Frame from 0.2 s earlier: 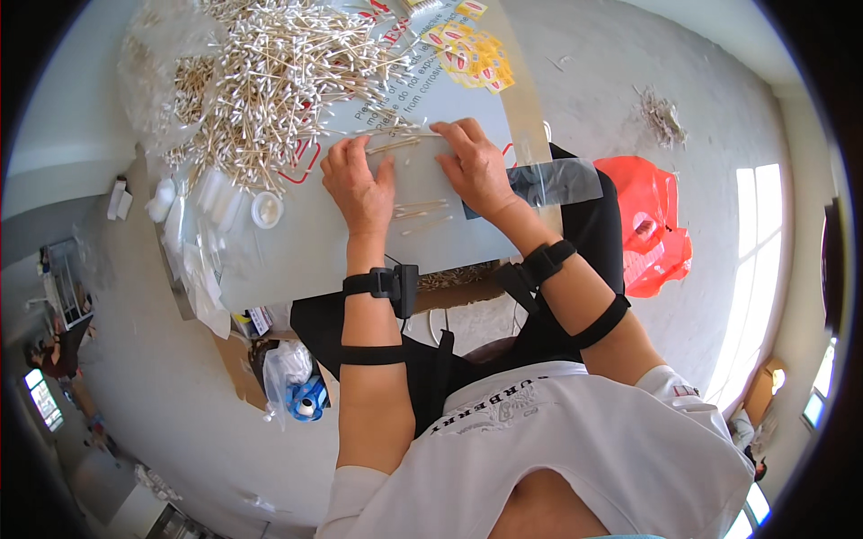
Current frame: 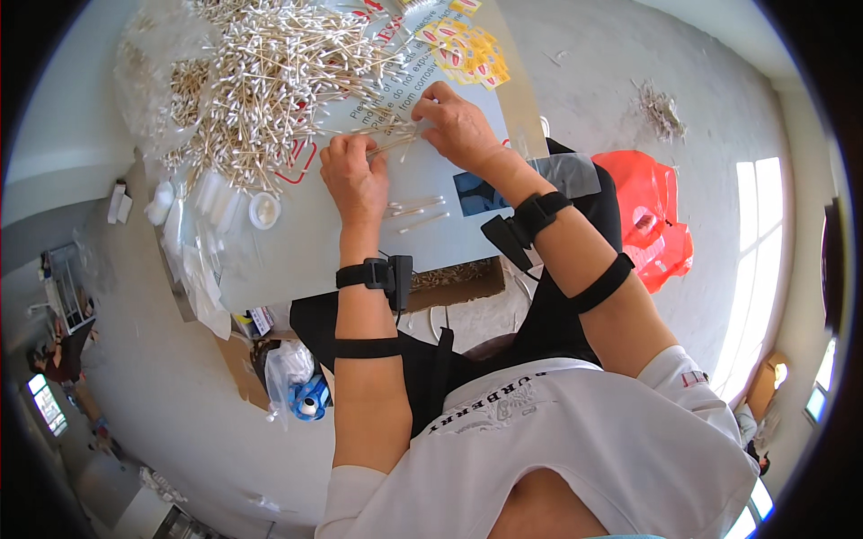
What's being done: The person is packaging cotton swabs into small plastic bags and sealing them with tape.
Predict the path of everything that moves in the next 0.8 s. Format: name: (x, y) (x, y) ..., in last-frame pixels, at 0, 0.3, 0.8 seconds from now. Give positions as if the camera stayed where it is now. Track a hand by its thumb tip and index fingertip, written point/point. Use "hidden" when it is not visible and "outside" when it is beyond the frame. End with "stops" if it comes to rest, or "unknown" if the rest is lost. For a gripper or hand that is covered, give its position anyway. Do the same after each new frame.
right hand: (430, 127)/(416, 113) (429, 147)/(432, 143) (423, 127)/(429, 118)

